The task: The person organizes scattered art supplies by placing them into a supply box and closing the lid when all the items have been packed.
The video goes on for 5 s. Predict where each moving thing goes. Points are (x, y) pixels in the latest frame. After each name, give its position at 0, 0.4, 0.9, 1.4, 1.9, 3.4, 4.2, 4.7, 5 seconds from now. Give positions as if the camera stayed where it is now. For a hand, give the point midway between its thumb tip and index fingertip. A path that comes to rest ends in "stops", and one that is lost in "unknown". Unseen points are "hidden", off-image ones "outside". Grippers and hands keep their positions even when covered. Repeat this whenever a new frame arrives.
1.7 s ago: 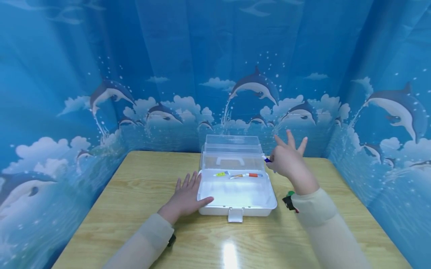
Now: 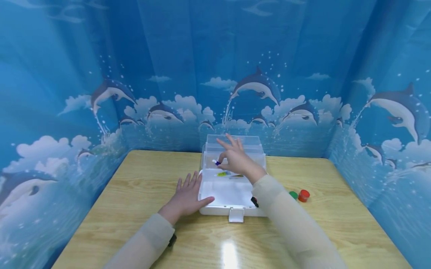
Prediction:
blue paint tube: (218, 163) (214, 166) (212, 173) stops
right hand: (217, 167) (213, 169) (213, 173) (214, 172) (219, 164) (285, 166) (306, 183) (304, 191) (303, 193)

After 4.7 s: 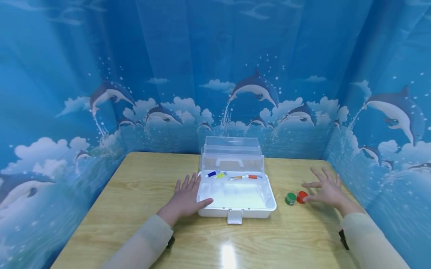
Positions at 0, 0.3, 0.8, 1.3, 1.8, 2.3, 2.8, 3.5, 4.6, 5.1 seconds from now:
red paint jar: (302, 197) (302, 197) (302, 197) (302, 198) (304, 192) (301, 181) (294, 170) (269, 155) (250, 146) (247, 150)
right hand: (303, 193) (302, 195) (301, 198) (300, 199) (301, 192) (299, 182) (290, 171) (267, 155) (248, 146) (245, 152)

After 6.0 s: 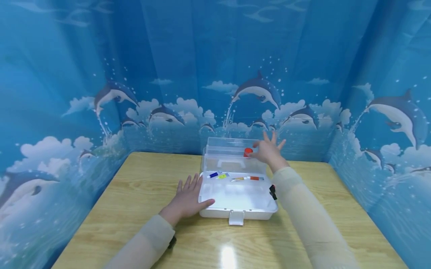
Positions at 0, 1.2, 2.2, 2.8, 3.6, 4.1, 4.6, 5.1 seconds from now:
green paint jar: (292, 201) (292, 201) (292, 201) (292, 201) (291, 200) (289, 191) (281, 173) (264, 162)
right hand: (250, 152) (277, 166) (290, 190) (291, 198) (292, 204) (289, 195) (280, 176) (264, 163)

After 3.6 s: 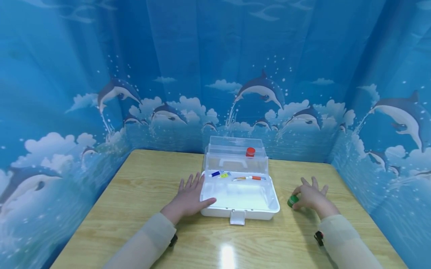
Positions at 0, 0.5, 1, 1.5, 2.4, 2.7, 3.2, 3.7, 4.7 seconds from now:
green paint jar: (293, 201) (292, 192) (284, 174) (267, 162) (246, 153) (240, 150) (232, 149) (229, 148) (227, 149)
right hand: (294, 204) (292, 195) (282, 176) (266, 163) (245, 155) (239, 152) (230, 150) (226, 150) (225, 152)

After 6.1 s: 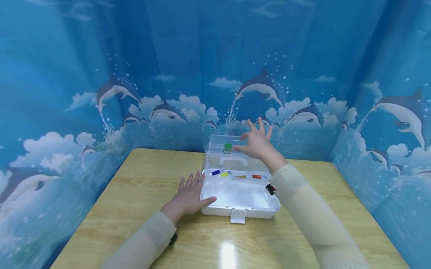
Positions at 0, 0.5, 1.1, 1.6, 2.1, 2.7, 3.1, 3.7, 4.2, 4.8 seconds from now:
right hand: (236, 145) (243, 143) (254, 148) (266, 154) (272, 156) (277, 154) (275, 154) (270, 157) (267, 161) (266, 165)

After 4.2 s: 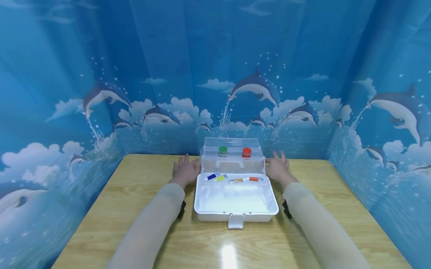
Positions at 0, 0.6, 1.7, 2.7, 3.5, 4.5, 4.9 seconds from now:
clear supply box lid: (232, 163) (233, 163) (233, 156) (233, 145) (233, 143) (236, 147) (236, 152)
left hand: (199, 161) (201, 162) (200, 158) (199, 151) stops
right hand: (263, 162) (262, 166) (266, 165) (268, 157) (268, 150) (274, 150) (277, 156)

